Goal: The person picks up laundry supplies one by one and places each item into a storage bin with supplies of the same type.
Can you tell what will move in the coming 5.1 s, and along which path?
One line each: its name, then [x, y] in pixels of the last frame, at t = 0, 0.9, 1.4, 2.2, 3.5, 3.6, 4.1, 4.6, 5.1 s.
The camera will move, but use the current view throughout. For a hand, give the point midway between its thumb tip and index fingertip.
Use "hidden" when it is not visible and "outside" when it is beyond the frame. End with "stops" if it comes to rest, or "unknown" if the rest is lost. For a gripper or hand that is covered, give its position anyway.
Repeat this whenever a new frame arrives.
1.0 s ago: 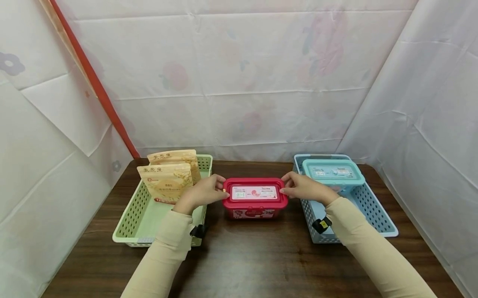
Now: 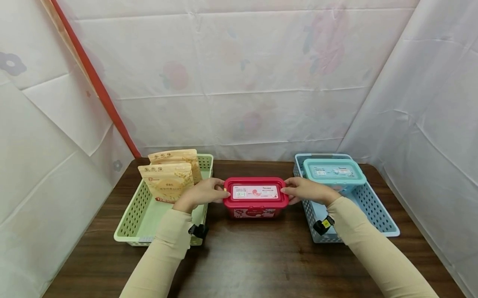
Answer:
red plastic laundry pod box: [255, 196] [256, 197] [256, 196] [257, 194] [258, 179] [259, 178] [262, 176] [268, 176] [284, 175]
left hand: [221, 190] [223, 190] [223, 191] [222, 187] [218, 172] [219, 171] [221, 169] [227, 169] [242, 169]
right hand: [275, 188] [274, 190] [274, 190] [277, 187] [283, 172] [284, 170] [288, 169] [295, 167] [309, 168]

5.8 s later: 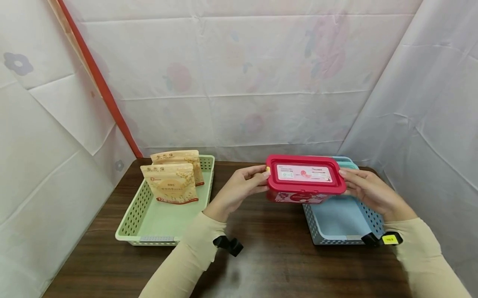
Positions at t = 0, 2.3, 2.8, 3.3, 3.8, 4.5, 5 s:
red plastic laundry pod box: [304, 179] [358, 198] [355, 202] [354, 204] [352, 207] stops
left hand: [263, 171] [321, 191] [319, 195] [318, 197] [315, 200] stops
right hand: [332, 172] [386, 193] [376, 199] stops

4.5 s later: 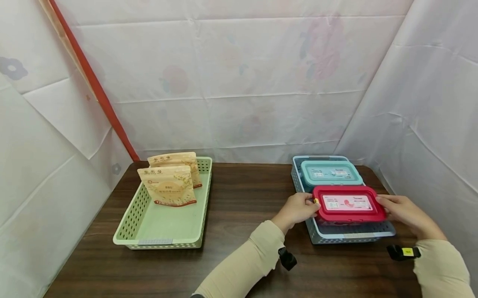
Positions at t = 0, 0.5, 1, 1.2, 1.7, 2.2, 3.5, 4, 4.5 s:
left hand: [312, 202] [312, 202] [311, 201] [310, 200] [310, 199] [309, 198] [304, 192] [290, 183] [277, 176]
right hand: [374, 198] [372, 198] [371, 197] [370, 196] [369, 196] [368, 195] [368, 185] [354, 179] [338, 176]

